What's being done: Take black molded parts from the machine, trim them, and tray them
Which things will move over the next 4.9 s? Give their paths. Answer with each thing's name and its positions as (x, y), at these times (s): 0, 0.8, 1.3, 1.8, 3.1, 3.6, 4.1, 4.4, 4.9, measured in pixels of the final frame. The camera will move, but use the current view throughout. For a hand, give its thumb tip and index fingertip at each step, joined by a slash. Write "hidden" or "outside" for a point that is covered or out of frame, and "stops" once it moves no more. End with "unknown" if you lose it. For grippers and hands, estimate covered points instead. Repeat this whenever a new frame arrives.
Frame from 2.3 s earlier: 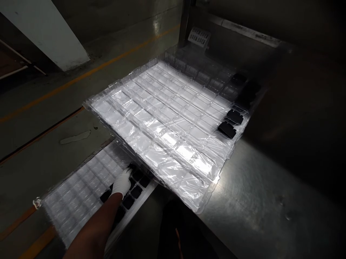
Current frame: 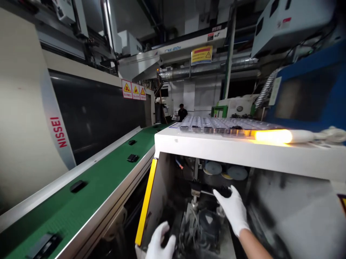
black molded part: (196, 187) (196, 181) (195, 182) (196, 180) outside hidden hidden hidden hidden
black molded part: (224, 192) (223, 188) (222, 189) (223, 187) hidden outside outside hidden hidden
small black molded part: (77, 186) (77, 186) (77, 186) (77, 186) (77, 186) (77, 186) (77, 186) (77, 186) (71, 199)
glossy black molded part: (43, 246) (43, 246) (43, 246) (43, 246) (43, 246) (43, 246) (43, 246) (43, 246) outside
left hand: (177, 225)/(172, 212) (199, 180)/(197, 181) (197, 180)/(197, 181) (199, 180)/(198, 181) (157, 255)/(149, 251) unknown
right hand: (216, 189)/(231, 186) (216, 185)/(221, 188) (217, 185)/(222, 186) (218, 184)/(222, 186) (162, 210)/(164, 200) outside outside (56, 245)/(55, 255) outside/(33, 256)

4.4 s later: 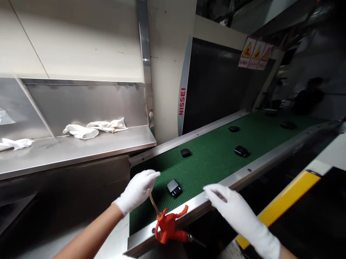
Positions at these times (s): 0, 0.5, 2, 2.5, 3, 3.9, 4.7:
small black molded part: (185, 153) (185, 152) hidden hidden (304, 213) outside outside
glossy black molded part: (174, 189) (171, 185) hidden (251, 186) hidden outside outside
left hand: (153, 180)/(161, 174) (186, 148)/(179, 153) unknown
right hand: (208, 195)/(203, 199) (164, 193)/(176, 180) (168, 176)/(173, 171) (254, 191)/(255, 177) unknown

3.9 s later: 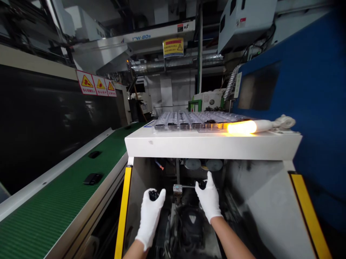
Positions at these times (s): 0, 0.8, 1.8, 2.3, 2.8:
small black molded part: (154, 195) (178, 182) (177, 182) (178, 183) (178, 180)
left hand: (164, 189)/(157, 192) (182, 178)/(176, 179) (182, 178)/(179, 180) (185, 182)/(181, 183) (187, 180)/(182, 178)
right hand: (198, 181)/(209, 171) (198, 180)/(208, 172) (198, 182)/(210, 174) (214, 186)/(219, 178) (215, 215)/(214, 207)

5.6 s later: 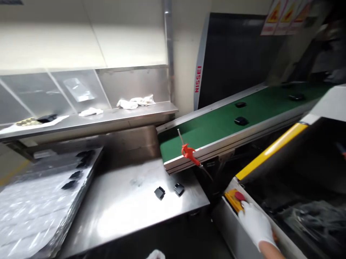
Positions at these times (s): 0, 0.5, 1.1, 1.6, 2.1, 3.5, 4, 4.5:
orange air blow gun: (189, 153) (189, 153) (189, 153) (189, 153) (188, 157) (192, 251) (189, 246) (185, 246)
black molded part: (159, 193) (159, 193) (161, 190) (161, 192) (159, 210) outside outside hidden
right hand: (244, 209)/(242, 203) (219, 218)/(218, 211) (202, 198)/(199, 196) (195, 169)/(200, 156) (187, 161)/(191, 149) (200, 247)/(197, 248) (197, 243)/(195, 245) (194, 241)/(191, 243)

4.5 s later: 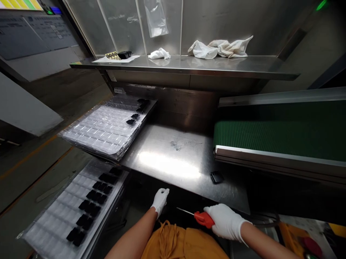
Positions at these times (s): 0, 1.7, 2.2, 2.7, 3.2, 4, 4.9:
orange air blow gun: (204, 219) (201, 219) (204, 217) (203, 210) (201, 216) stops
right hand: (214, 223)/(210, 221) (210, 225)/(207, 220) (216, 225)/(211, 220) (205, 221)/(210, 217) (206, 226)/(208, 221) (212, 225)/(210, 221) (209, 223)/(209, 218)

